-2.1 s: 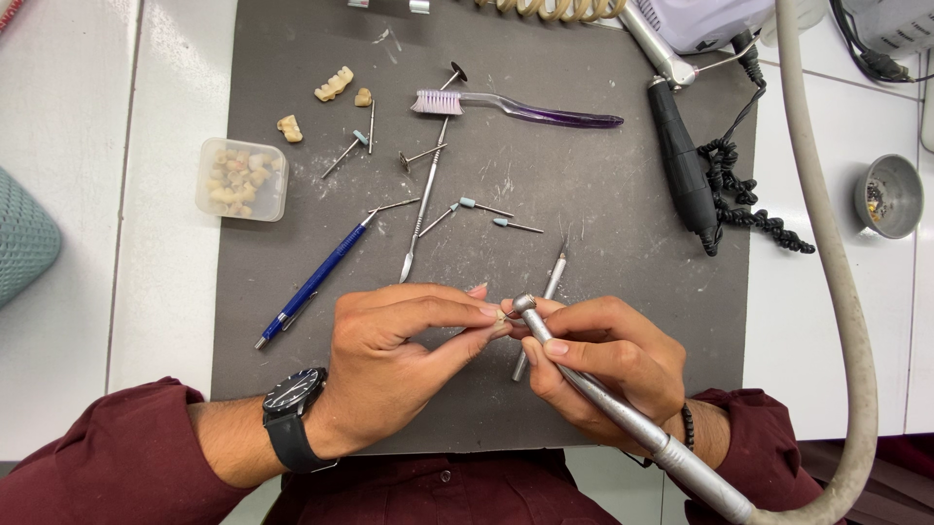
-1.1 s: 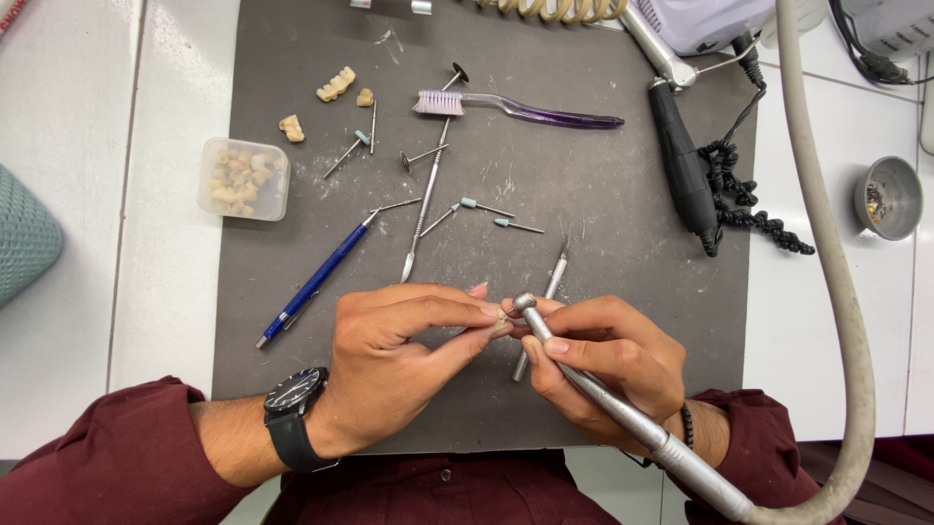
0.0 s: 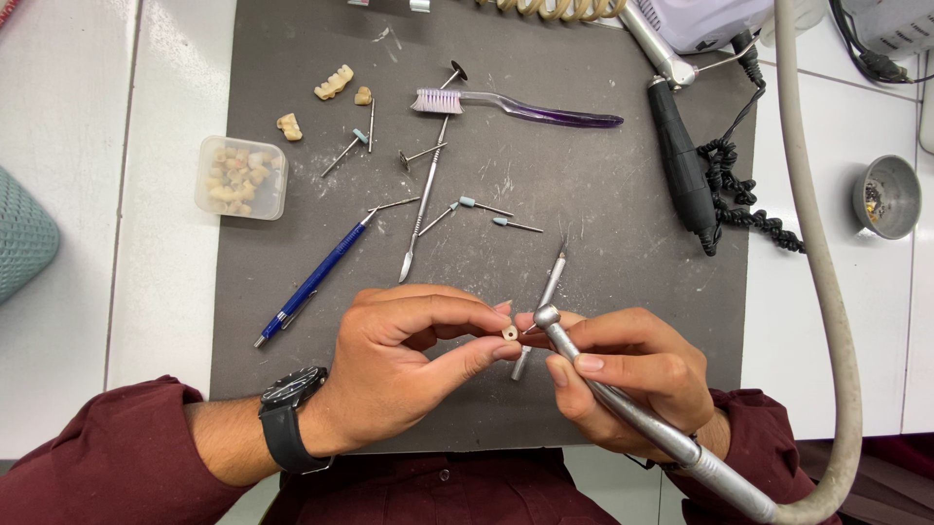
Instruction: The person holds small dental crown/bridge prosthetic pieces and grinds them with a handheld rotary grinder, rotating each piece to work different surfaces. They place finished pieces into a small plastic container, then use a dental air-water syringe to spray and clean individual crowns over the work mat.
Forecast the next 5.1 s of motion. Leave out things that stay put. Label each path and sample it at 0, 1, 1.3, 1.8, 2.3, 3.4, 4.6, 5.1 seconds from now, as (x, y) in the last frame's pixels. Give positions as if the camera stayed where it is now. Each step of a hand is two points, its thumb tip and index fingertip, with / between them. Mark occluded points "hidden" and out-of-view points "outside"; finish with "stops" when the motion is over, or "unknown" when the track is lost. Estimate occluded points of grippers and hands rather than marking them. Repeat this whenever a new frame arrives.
left hand: (500, 348)/(506, 321) (495, 340)/(501, 317) (496, 340)/(500, 315) (495, 341)/(498, 314) (495, 340)/(498, 317) (494, 338)/(497, 316) (499, 344)/(485, 334) (500, 341)/(483, 329)
right hand: (558, 366)/(586, 352) (541, 354)/(565, 346) (540, 353)/(562, 345) (538, 356)/(565, 345) (540, 354)/(565, 347) (537, 354)/(560, 346) (548, 372)/(575, 355) (536, 365)/(562, 351)

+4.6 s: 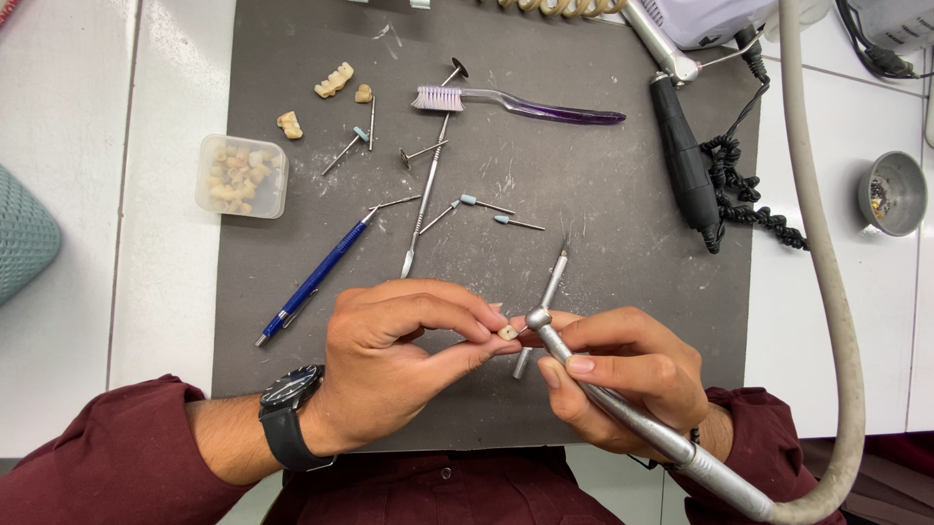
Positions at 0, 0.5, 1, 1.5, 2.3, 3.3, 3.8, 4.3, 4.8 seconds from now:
silver dental grinder handpiece with hose: (647, 423) (635, 421) (633, 418) (626, 416) (625, 416) (627, 419) (629, 419) (643, 430) (637, 425)
left hand: (499, 343)/(485, 333) (500, 340)/(483, 327) (487, 333)/(482, 327) (482, 330)/(482, 326) (486, 330)/(482, 322) (491, 333)/(480, 324) stops
right hand: (548, 371)/(576, 354) (536, 363)/(562, 350) (531, 352)/(556, 345) (525, 354)/(547, 346) (524, 351)/(546, 346) (526, 354)/(555, 345) (527, 355)/(552, 347) (537, 372)/(563, 362) (532, 361)/(557, 352)

